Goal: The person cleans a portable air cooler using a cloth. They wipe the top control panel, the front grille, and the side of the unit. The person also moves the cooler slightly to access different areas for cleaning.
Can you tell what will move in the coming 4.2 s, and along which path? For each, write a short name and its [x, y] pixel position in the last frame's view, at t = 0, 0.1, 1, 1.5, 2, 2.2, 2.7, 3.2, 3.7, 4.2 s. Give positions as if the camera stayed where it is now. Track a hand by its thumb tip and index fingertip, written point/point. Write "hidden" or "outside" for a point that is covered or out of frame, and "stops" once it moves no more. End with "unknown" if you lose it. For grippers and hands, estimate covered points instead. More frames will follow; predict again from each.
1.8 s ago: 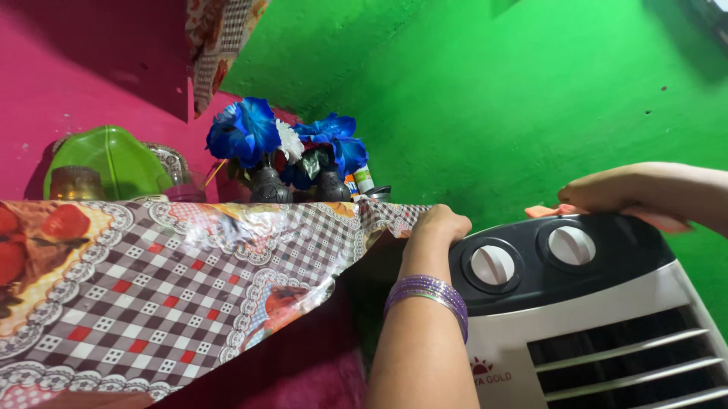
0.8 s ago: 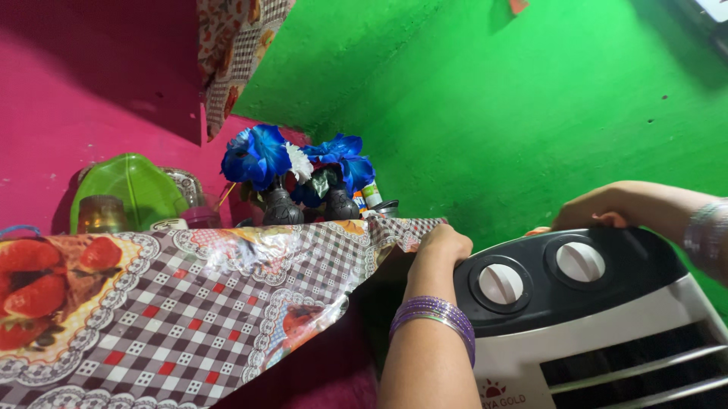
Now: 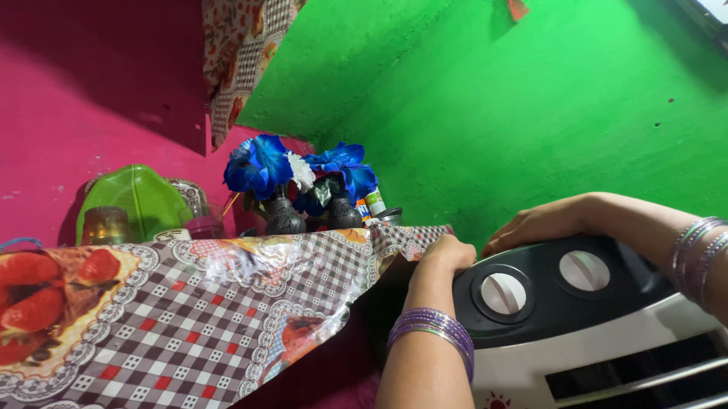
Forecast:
white and black portable air cooler: [586, 335] [589, 334] [574, 331] [588, 333] [570, 335] [580, 338] [589, 337] [579, 338] [583, 333] [577, 337]
orange cleaning cloth: hidden hidden [541, 243] [536, 243] [578, 263] [580, 260] [588, 236] [588, 257] [633, 244] [592, 254]
left hand: [464, 253]/[453, 252] [464, 247]/[452, 246] [488, 242]/[484, 247] [484, 247]/[483, 262] [471, 248]/[468, 262] [469, 248]/[466, 261] [466, 247]/[461, 261] [454, 233]/[448, 249] [462, 254]/[456, 257] [451, 256]/[442, 251]
right hand: [489, 248]/[487, 259] [505, 243]/[508, 244] [484, 245]/[487, 256] [498, 258]/[511, 268] [473, 259]/[481, 269] [486, 248]/[494, 267] [505, 240]/[502, 245] [474, 246]/[471, 254] [539, 235]/[536, 243] [470, 249]/[494, 246]

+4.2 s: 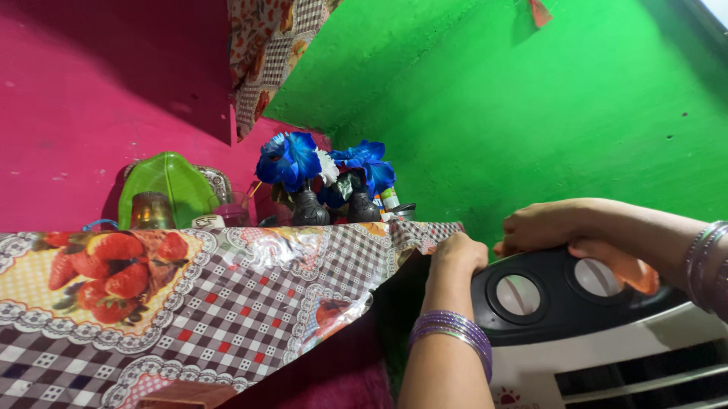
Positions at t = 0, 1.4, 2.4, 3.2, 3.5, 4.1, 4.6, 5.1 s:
white and black portable air cooler: [597, 341] [616, 392] [603, 394] [596, 377] [599, 392] [578, 372] [591, 398] [588, 385]
orange cleaning cloth: [614, 261] [676, 319] [637, 319] [621, 349] [626, 314] [641, 334] [619, 333] [630, 339]
left hand: [474, 259]/[465, 253] [577, 221]/[553, 229] [585, 222]/[560, 254] [578, 221]/[552, 249] [580, 223]/[551, 247] [580, 227]/[549, 253] [582, 226]/[552, 247] [576, 227]/[550, 246]
right hand: [494, 252]/[517, 250] [679, 374]/[659, 332] [648, 387]/[610, 344] outside/[553, 354] [634, 381]/[599, 329] [594, 393]/[588, 334] [617, 406]/[584, 368] [604, 378]/[610, 322]

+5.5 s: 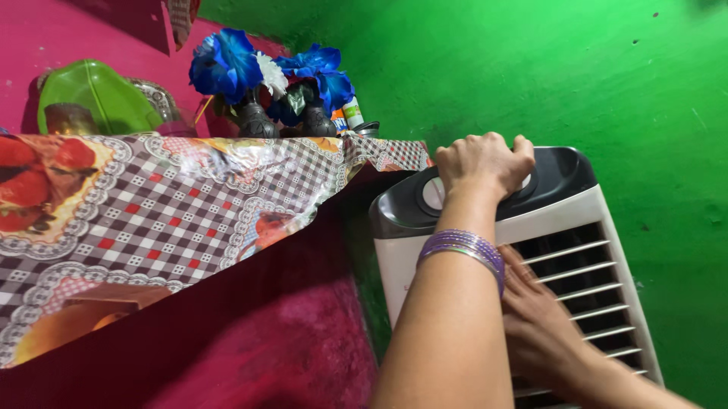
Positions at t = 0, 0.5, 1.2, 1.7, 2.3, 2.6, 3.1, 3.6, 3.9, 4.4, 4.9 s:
white and black portable air cooler: [518, 284] [516, 284] [517, 289] [519, 289] [515, 288] [517, 286] [513, 290] [506, 286] [512, 292] [515, 305] [507, 305]
orange cleaning cloth: [572, 234] [605, 224] [500, 269] [576, 247] [515, 249] [497, 267] [631, 185] [601, 219] [629, 300] [626, 249] [610, 289]
left hand: [517, 138]/[495, 163] [520, 137]/[495, 142] [518, 137]/[493, 143] [523, 139]/[496, 143] [517, 137]/[494, 144] [519, 139]/[494, 146] [518, 139]/[492, 146] [513, 137]/[487, 144] [521, 137]/[494, 144] [580, 152]/[564, 149] [573, 157]/[556, 144]
right hand: [477, 336]/[459, 291] [601, 246]/[592, 204] [460, 331]/[449, 281] [568, 268]/[560, 247] [472, 319]/[500, 253] [459, 335]/[457, 289] [637, 203]/[639, 190] [607, 220]/[598, 194] [631, 315]/[637, 284] [638, 265]/[635, 232] [617, 310]/[602, 297]

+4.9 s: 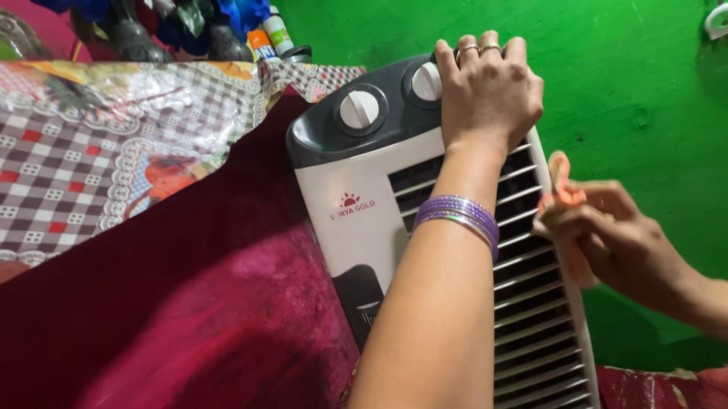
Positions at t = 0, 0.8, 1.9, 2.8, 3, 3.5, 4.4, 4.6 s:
white and black portable air cooler: [461, 244] [414, 262] [383, 303] [287, 393] [286, 402] [306, 351] [293, 332] [265, 330]
orange cleaning cloth: [563, 216] [502, 201] hidden [447, 276] [430, 289] [317, 353] [338, 198] [263, 230]
left hand: [524, 71]/[506, 57] [423, 70]/[409, 60] [355, 91]/[344, 79] [229, 144]/[179, 85] [144, 173]/[96, 103] [212, 59]/[194, 83] [136, 104]/[155, 112] [127, 114]/[152, 125]
right hand: [570, 236]/[555, 225] [502, 182]/[499, 137] unknown

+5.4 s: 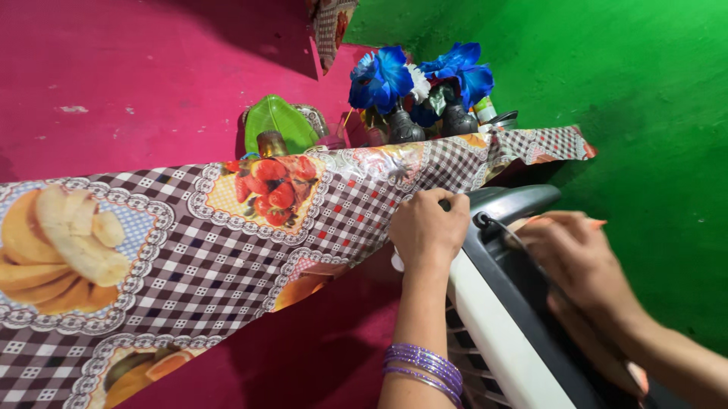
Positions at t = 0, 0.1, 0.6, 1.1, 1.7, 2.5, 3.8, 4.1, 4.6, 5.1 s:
white and black portable air cooler: [529, 312] [520, 312] [529, 314] [519, 313] [533, 316] [551, 310] [562, 293] [555, 299] [564, 312] [581, 293]
orange cleaning cloth: [552, 256] [520, 255] [581, 279] [524, 261] [593, 295] [620, 295] [633, 290] [629, 293] [682, 314] [701, 306]
left hand: [457, 196]/[452, 198] [455, 197]/[451, 198] [457, 196]/[453, 197] [452, 196]/[448, 197] [459, 196]/[456, 194] [489, 177]/[482, 179] [503, 170]/[499, 174] [499, 174]/[495, 180] [562, 177]/[538, 171] [618, 183]/[561, 152]
right hand: [539, 246]/[525, 232] [524, 257]/[510, 240] [553, 229]/[550, 215] [521, 276]/[503, 245] [560, 235]/[553, 219] [625, 328]/[610, 285] [628, 329]/[613, 253] [624, 332]/[603, 251] [671, 333]/[636, 273] [681, 314]/[664, 268]

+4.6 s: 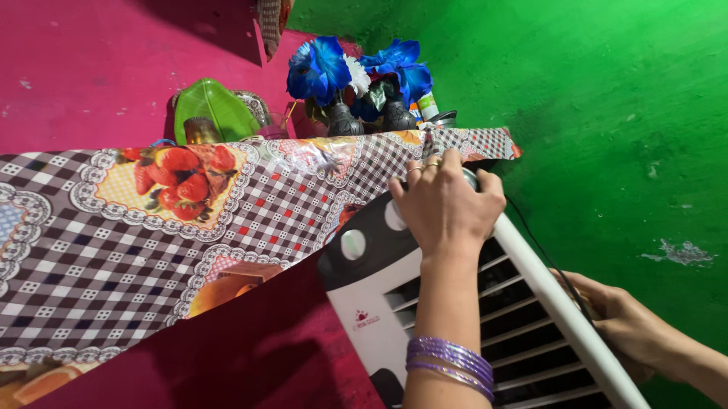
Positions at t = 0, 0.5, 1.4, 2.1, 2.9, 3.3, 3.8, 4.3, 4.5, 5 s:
white and black portable air cooler: [483, 312] [503, 293] [542, 276] [559, 283] [595, 289] [582, 297] [587, 303] [539, 309] [554, 311] [581, 286]
orange cleaning cloth: [591, 312] [609, 304] [607, 220] [637, 219] [696, 216] [671, 229] [549, 235] [523, 220] [566, 220] [612, 218]
left hand: [479, 173]/[458, 165] [535, 181]/[486, 149] [483, 157]/[471, 173] [426, 186]/[423, 196] [474, 188]/[467, 191] [464, 186]/[465, 176] [480, 173]/[471, 156] [478, 205]/[426, 184] [494, 238]/[436, 221] [518, 254]/[456, 239]
right hand: [581, 331]/[554, 272] [591, 312]/[580, 268] [560, 247]/[603, 186] [592, 231]/[640, 184] [686, 231]/[666, 224] [666, 246]/[662, 228] [526, 265]/[522, 230] [506, 250]/[508, 206] [548, 237]/[558, 209] [595, 226]/[623, 196]

